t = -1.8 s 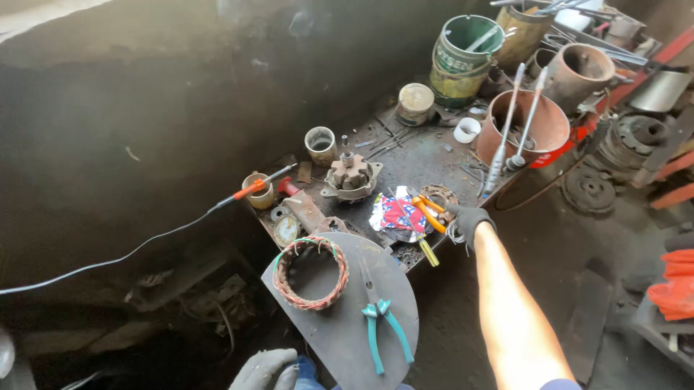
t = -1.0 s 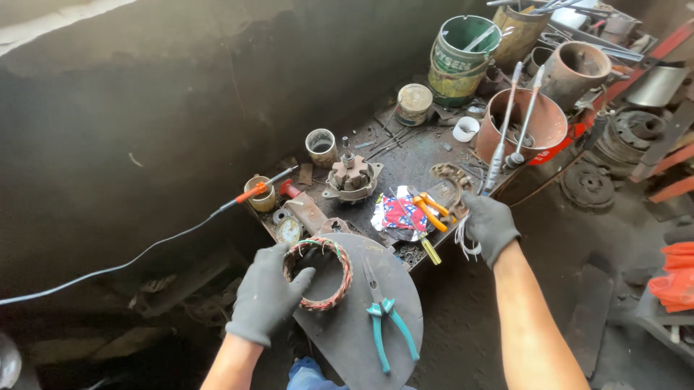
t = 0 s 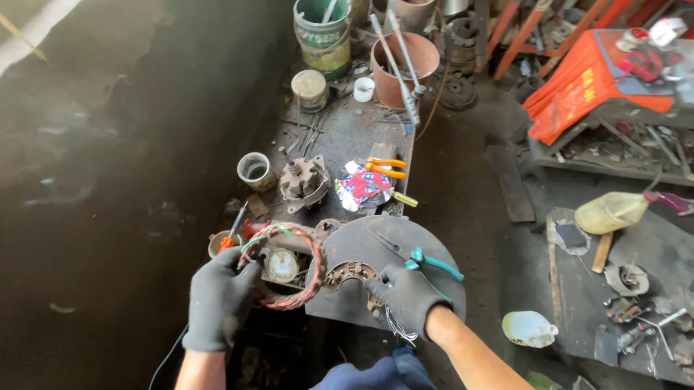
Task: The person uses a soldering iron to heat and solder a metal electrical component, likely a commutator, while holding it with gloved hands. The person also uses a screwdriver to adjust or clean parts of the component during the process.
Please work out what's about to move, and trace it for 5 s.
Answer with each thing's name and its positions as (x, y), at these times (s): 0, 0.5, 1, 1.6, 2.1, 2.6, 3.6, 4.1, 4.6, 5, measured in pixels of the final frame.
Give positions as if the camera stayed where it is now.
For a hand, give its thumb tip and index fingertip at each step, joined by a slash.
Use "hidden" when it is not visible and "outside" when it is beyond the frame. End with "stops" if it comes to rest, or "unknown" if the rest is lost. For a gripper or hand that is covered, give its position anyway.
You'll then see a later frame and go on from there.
copper-wound stator ring: (282, 265) (358, 206) (395, 240) stops
coil of silver solder wire: (399, 326) hidden hidden (463, 367) (344, 363) (258, 312) (358, 226) (343, 243) stops
teal-handled long-nose pliers: (416, 259) (421, 264) (452, 294) stops
orange-handled soldering iron: (229, 241) (229, 241) (229, 241) (229, 241) (229, 241) (229, 241) (229, 241) (236, 232) (227, 245) (256, 302)
left hand: (258, 262)/(258, 259) (336, 194)/(328, 200) (384, 221)/(366, 223) (348, 237)/(331, 211) (354, 367)/(360, 372) (249, 302)/(265, 297) (353, 237)/(339, 227) (237, 225)/(220, 234) (223, 256)/(215, 259) (243, 321)/(249, 310)
right hand: (366, 279)/(374, 292) (420, 289)/(444, 260) (434, 314)/(467, 329) (464, 313)/(460, 319) (355, 357)/(345, 349) (345, 364)/(342, 342) (394, 350)/(387, 336) (415, 326)/(404, 310) (384, 330)/(376, 315) (367, 324)/(400, 291)

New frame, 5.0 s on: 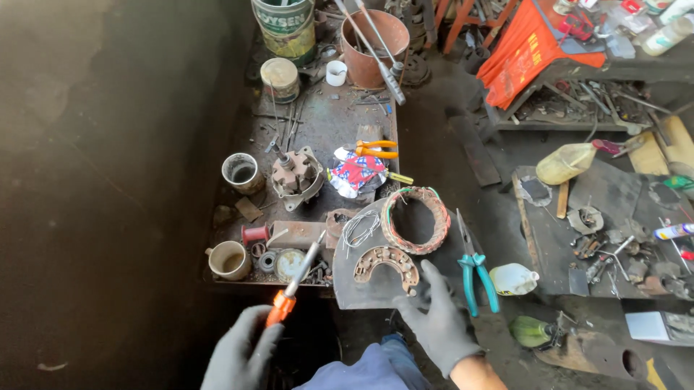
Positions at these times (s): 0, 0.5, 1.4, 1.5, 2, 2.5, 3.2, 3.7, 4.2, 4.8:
horseshoe-shaped metal rectifier plate: (390, 260) (388, 258) (378, 259) (377, 259) (368, 264) stops
orange-handled soldering iron: (283, 304) (293, 328) (300, 312) (299, 313) (312, 330) (315, 332) (318, 333) (320, 337) stops
left hand: (278, 327)/(279, 314) (287, 351)/(286, 320) (285, 354)/(286, 302) (288, 354)/(286, 305) (308, 351)/(295, 321) (313, 352)/(297, 323) (316, 353)/(300, 324) (319, 355)/(301, 328) (321, 353)/(306, 327) (322, 354)/(309, 330)
right hand: (399, 303)/(423, 264) (395, 284)/(405, 257) (379, 286)/(402, 254) (377, 287)/(399, 255) (377, 291)/(391, 261) stops

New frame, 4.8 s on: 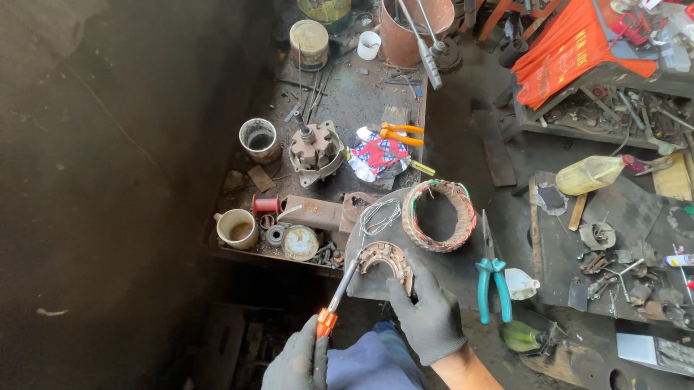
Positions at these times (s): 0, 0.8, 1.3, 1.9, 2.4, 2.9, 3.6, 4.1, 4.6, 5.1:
left hand: (325, 338)/(314, 312) (329, 338)/(319, 312) (330, 335)/(317, 313) (327, 338)/(313, 315) (325, 340)/(311, 317) (324, 339)/(308, 315) (330, 343)/(310, 316) (336, 342)/(316, 318) stops
right hand: (396, 281)/(412, 254) (396, 284)/(413, 254) (395, 305)/(403, 239) (398, 291)/(407, 238) (401, 284)/(406, 237) (399, 282)/(405, 236) (399, 285)/(405, 235) (399, 289)/(409, 240) (399, 293)/(411, 248) (398, 295)/(412, 248)

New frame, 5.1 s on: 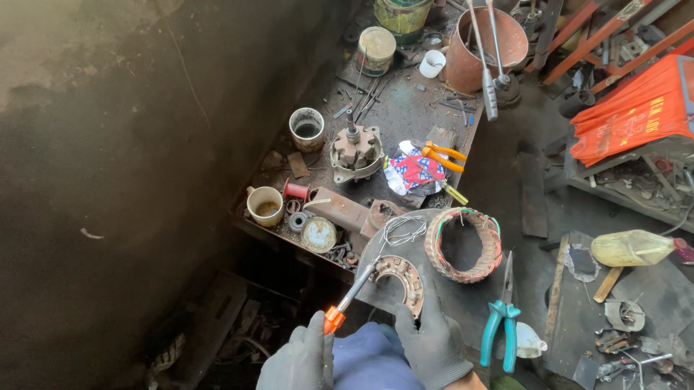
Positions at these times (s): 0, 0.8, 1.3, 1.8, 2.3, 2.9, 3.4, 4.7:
right hand: (402, 310)/(427, 268) (406, 305)/(428, 265) (403, 310)/(428, 271) (403, 309)/(429, 271) (405, 307)/(428, 267) (407, 306)/(429, 262) (414, 296)/(431, 259) (413, 296)/(431, 260)

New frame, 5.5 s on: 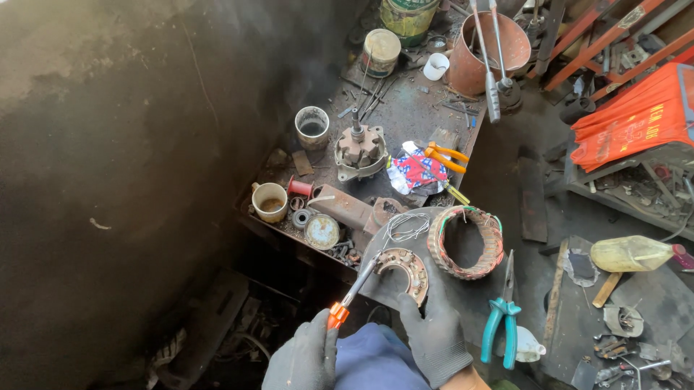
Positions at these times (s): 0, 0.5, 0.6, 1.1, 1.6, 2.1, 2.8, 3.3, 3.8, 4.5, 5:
orange-handled soldering iron: (338, 314) (336, 314) (337, 313) (335, 313) (331, 309) stops
left hand: (337, 330)/(330, 311) (335, 332)/(325, 310) (337, 331)/(326, 308) (334, 332)/(326, 312) (329, 329)/(318, 302) (324, 323)/(314, 295) (324, 324)/(314, 297) (324, 324)/(315, 298) (328, 330)/(318, 302) (323, 323)/(312, 296) (328, 327)/(316, 299)
right hand: (408, 296)/(432, 259) (411, 296)/(431, 258) (411, 295)/(431, 256) (415, 289)/(432, 255) (420, 284)/(433, 253) (420, 282)/(428, 250) (418, 287)/(433, 254) (417, 291)/(430, 254) (413, 294)/(426, 255) (405, 298)/(422, 256) (404, 296)/(422, 252)

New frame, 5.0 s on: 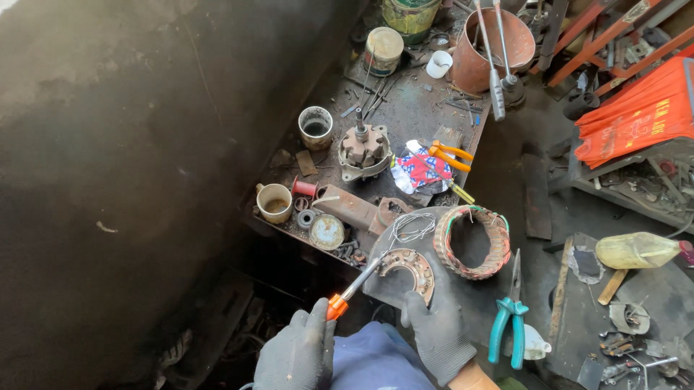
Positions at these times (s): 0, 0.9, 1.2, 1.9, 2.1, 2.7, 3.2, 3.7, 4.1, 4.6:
orange-handled soldering iron: (337, 305) (341, 314) (342, 317) (342, 322) (319, 323) (331, 320) (337, 317) (336, 312) (334, 316) (339, 310)
left hand: (335, 327)/(322, 299) (342, 331)/(328, 309) (344, 333)/(330, 309) (337, 345)/(334, 312) (314, 346)/(314, 312) (326, 338)/(324, 314) (334, 334)/(329, 312) (333, 331)/(327, 306) (328, 336)/(327, 306) (334, 328)/(335, 309)
right hand: (411, 296)/(429, 251) (411, 295)/(429, 254) (412, 296)/(429, 252) (418, 306)/(445, 270) (419, 305)/(444, 282) (420, 299)/(435, 272) (422, 304)/(422, 273) (410, 304)/(414, 276) (416, 300)/(415, 271) (421, 302)/(426, 272)

